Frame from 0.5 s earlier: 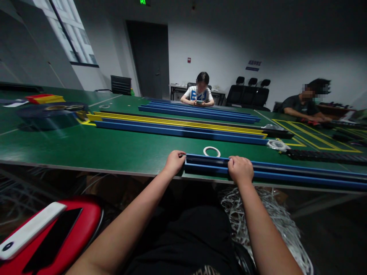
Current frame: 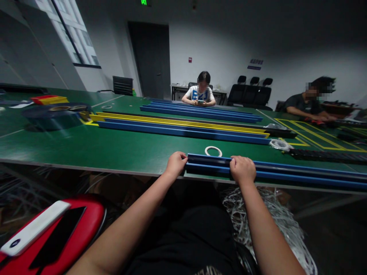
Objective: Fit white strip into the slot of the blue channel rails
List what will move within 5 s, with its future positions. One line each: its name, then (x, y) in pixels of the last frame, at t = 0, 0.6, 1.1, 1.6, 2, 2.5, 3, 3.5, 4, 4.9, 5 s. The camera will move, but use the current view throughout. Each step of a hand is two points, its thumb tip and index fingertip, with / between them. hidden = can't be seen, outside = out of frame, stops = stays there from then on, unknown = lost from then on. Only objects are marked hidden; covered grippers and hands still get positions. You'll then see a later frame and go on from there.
long blue channel rail: (276, 173) (278, 173) (275, 172) (274, 173) (276, 173) (268, 171) (255, 170) (248, 169) (260, 171) (277, 171) (277, 171)
white tape roll: (213, 152) (213, 152) (213, 152) (213, 152) (213, 152) (213, 152) (213, 152) (213, 151) (218, 145) (222, 147) (222, 149)
left hand: (186, 158)/(187, 160) (188, 159)/(188, 160) (189, 159)/(188, 160) (188, 160)/(187, 160) (189, 159)/(188, 160) (190, 156)/(187, 148) (196, 166)/(191, 152) (195, 166)/(190, 152) (193, 162)/(191, 153) unknown
right hand: (233, 160)/(231, 159) (234, 160)/(231, 159) (233, 159)/(231, 159) (233, 160)/(231, 159) (234, 161)/(232, 159) (232, 160)/(231, 159) (227, 158)/(227, 159) (215, 152)/(217, 154) (221, 151)/(222, 148) (222, 145)/(223, 147) (223, 144)/(223, 147)

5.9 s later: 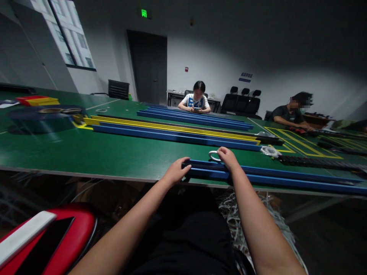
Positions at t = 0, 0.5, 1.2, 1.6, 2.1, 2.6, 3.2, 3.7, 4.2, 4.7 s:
white tape roll: (216, 155) (216, 154) (216, 155) (215, 156) (215, 153) (216, 156) (216, 156) (215, 157) (208, 157) (206, 157)
left hand: (190, 166)/(190, 159) (190, 165)/(190, 159) (190, 166)/(190, 159) (191, 166)/(190, 158) (190, 166)/(190, 158) (190, 166)/(191, 159) (190, 166)/(190, 159) (190, 165)/(191, 159) (200, 155)/(202, 150) (205, 157)/(206, 159)
right hand: (218, 152)/(218, 154) (218, 154)/(214, 154) (217, 155)/(216, 155) (217, 154)/(215, 155) (215, 154)/(215, 153) (217, 154)/(219, 155) (217, 154)/(219, 154) (215, 156)/(218, 156) (210, 156)/(210, 157) (211, 156)/(208, 153)

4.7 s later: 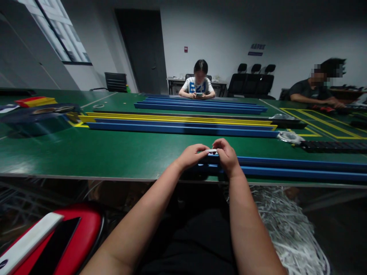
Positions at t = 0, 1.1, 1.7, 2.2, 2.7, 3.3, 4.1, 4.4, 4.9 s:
white tape roll: (211, 151) (202, 150) (202, 150) (202, 150) (202, 149) (203, 149) (205, 149) (205, 149) (222, 149)
left hand: (209, 152)/(211, 153) (198, 151)/(201, 152) (198, 150)/(198, 153) (198, 150)/(198, 153) (198, 149)/(200, 153) (200, 148)/(199, 152) (201, 146)/(200, 147) (198, 144)/(198, 145) (193, 142)/(193, 143)
right hand: (217, 150)/(213, 146) (206, 148)/(200, 143) (206, 148)/(201, 144) (206, 148)/(201, 145) (205, 147)/(202, 145) (205, 147)/(202, 145) (206, 148)/(204, 145) (205, 147)/(205, 145) (211, 142)/(211, 143)

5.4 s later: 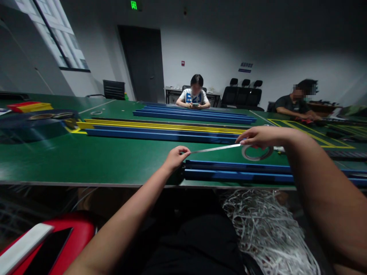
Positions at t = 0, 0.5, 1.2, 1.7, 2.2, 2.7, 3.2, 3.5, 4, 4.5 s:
long blue channel rail: (273, 173) (273, 173) (273, 173) (273, 173) (273, 173) (273, 173) (273, 173) (275, 175) (260, 175) (248, 175)
white tape roll: (257, 150) (242, 165) (248, 166) (248, 168) (248, 170) (249, 170) (249, 170) (249, 171) (223, 172) (241, 169)
left hand: (190, 152)/(190, 153) (185, 165)/(183, 168) (185, 165)/(183, 166) (185, 165)/(184, 167) (186, 166)/(190, 161) (201, 168)/(203, 167) (216, 169)/(217, 166) (215, 168)/(216, 165) (192, 169)/(190, 167) (181, 169)/(183, 165)
right hand: (241, 144)/(238, 144) (230, 168)/(233, 164) (232, 167)/(230, 167) (232, 166)/(229, 165) (231, 166)/(230, 165) (231, 166)/(230, 165) (232, 165)/(229, 165) (232, 165)/(230, 165) (206, 169)/(212, 166) (224, 165)/(224, 164)

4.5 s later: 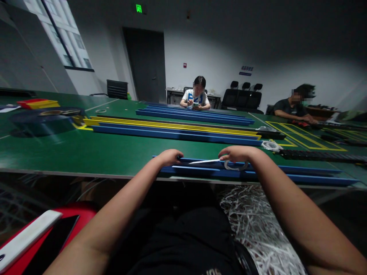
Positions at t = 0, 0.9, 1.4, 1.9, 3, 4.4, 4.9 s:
long blue channel rail: (243, 171) (243, 171) (243, 171) (243, 171) (243, 171) (210, 168) (209, 167)
white tape roll: (236, 163) (242, 164) (242, 165) (241, 166) (242, 167) (214, 166) (235, 168)
left hand: (181, 163)/(182, 160) (181, 163)/(183, 159) (183, 163)/(185, 160) (189, 164)/(192, 159) (203, 165)/(205, 162) (176, 162)/(176, 160) (175, 162)/(176, 160)
right hand: (221, 160)/(220, 159) (227, 168)/(225, 166) (223, 166)/(223, 166) (221, 167)/(224, 165) (224, 164)/(224, 163) (201, 159)/(204, 158) (219, 166)/(224, 163)

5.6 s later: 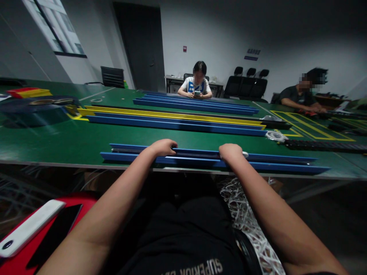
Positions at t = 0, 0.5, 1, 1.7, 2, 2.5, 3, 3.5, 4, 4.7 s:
long blue channel rail: (209, 158) (209, 158) (209, 158) (209, 158) (209, 158) (209, 158) (209, 159) (198, 161) (180, 160) (179, 160)
white tape roll: (241, 154) (241, 155) (241, 155) (241, 155) (241, 155) (241, 155) (242, 157) (231, 156) (229, 156) (236, 154)
left hand: (176, 153)/(177, 150) (178, 153)/(179, 150) (181, 154)/(180, 152) (190, 154)/(189, 152) (196, 155)/(195, 153) (207, 156)/(205, 154) (211, 157)/(211, 153) (200, 158)/(198, 157) (181, 156)/(181, 152) (181, 156)/(181, 152)
right hand: (224, 154)/(223, 153) (223, 155)/(222, 154) (223, 155)/(222, 155) (224, 154)/(222, 155) (223, 154)/(222, 154) (219, 156)/(222, 154) (225, 153)/(223, 154) (212, 156)/(212, 155) (213, 155)/(217, 151) (214, 159)/(218, 154)

